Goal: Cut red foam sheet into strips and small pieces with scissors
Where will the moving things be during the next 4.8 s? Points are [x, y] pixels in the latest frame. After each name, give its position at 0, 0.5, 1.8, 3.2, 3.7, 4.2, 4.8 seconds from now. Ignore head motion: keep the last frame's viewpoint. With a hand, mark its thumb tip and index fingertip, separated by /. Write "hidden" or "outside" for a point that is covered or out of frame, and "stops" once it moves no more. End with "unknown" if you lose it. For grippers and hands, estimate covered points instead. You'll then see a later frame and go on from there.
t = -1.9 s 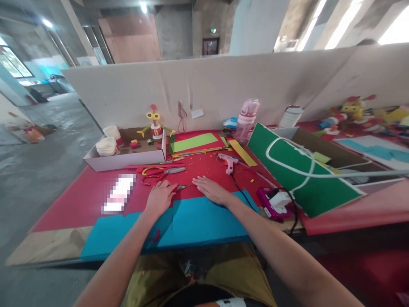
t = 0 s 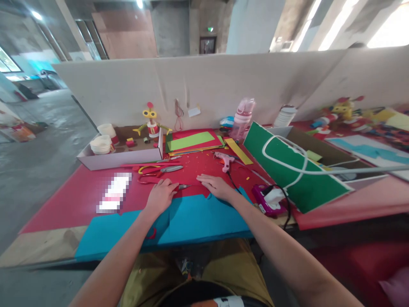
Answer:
small red-handled scissors: [178, 188] [181, 187] [181, 186] [190, 189] [195, 188] [199, 189] [199, 189]
left hand: [174, 190]/[179, 184] [177, 190]/[181, 184] [177, 189]/[182, 183] [186, 192]/[191, 185] [191, 191]/[195, 185] [194, 191]/[198, 184] [196, 193]/[199, 186]

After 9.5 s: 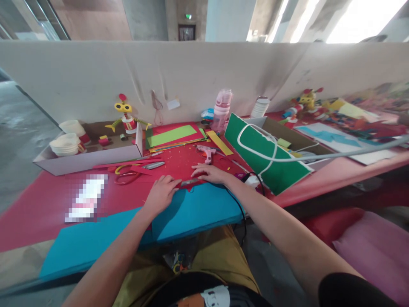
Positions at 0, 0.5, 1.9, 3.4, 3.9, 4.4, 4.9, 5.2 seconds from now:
small red-handled scissors: [183, 183] [176, 152] [165, 148] stops
long red foam strip: [148, 171] hidden [156, 166] [171, 180] [172, 184] [168, 183] [170, 186] [171, 186]
left hand: [176, 187]/[181, 180] [170, 152]/[173, 153] [165, 162]/[165, 165] [154, 166]/[156, 168] [154, 163]/[152, 165] [152, 159]/[154, 161] [158, 162]/[154, 166] [159, 161]/[155, 167]
right hand: [200, 178]/[193, 177] [182, 162]/[177, 161] [174, 147]/[166, 150] [158, 167]/[158, 175] [156, 169]/[156, 176] [158, 162]/[158, 168] [157, 167]/[160, 166] [159, 165]/[163, 166]

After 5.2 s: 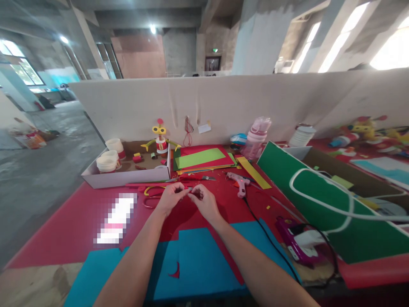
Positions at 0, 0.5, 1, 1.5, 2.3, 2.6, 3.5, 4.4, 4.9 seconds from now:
left hand: [190, 189]/[185, 194] [190, 191]/[188, 192] [192, 190]/[187, 194] [190, 193]/[192, 188] [191, 197]/[192, 193] [191, 196]/[191, 194] [193, 190]/[187, 194] [190, 192]/[189, 193] [192, 191]/[190, 191]

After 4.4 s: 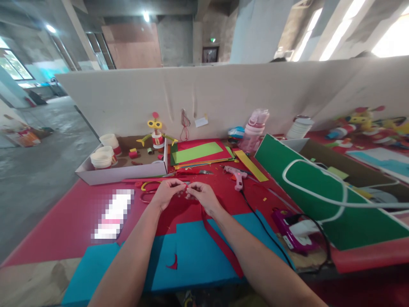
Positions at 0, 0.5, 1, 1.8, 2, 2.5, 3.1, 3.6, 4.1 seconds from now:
long red foam strip: [208, 227] [209, 226] [209, 226] [192, 191] [189, 183] [182, 178] stops
left hand: [187, 186]/[185, 187] [188, 186]/[187, 186] [188, 184]/[187, 186] [168, 173]/[168, 175] [170, 173]/[170, 175] [173, 174]/[173, 176] [172, 173]/[172, 176] [178, 176]/[178, 180] [178, 176]/[177, 179]
right hand: [186, 189]/[187, 190] [188, 187]/[187, 188] [188, 187]/[188, 189] [197, 193]/[197, 194] [197, 181]/[198, 174] [185, 183]/[185, 185] [185, 184]/[188, 186] [184, 183]/[188, 185] [186, 182]/[190, 183]

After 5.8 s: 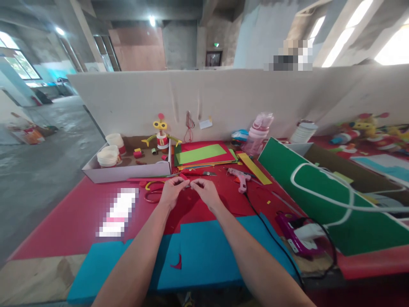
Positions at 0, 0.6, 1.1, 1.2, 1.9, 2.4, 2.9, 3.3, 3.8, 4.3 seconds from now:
left hand: [189, 181]/[187, 185] [187, 177]/[186, 180] [183, 175]/[181, 180] [183, 176]/[182, 180] [189, 179]/[186, 183] [177, 174]/[175, 176] [189, 179]/[187, 181] [184, 177]/[182, 180] [182, 175]/[180, 180] [185, 177]/[183, 180]

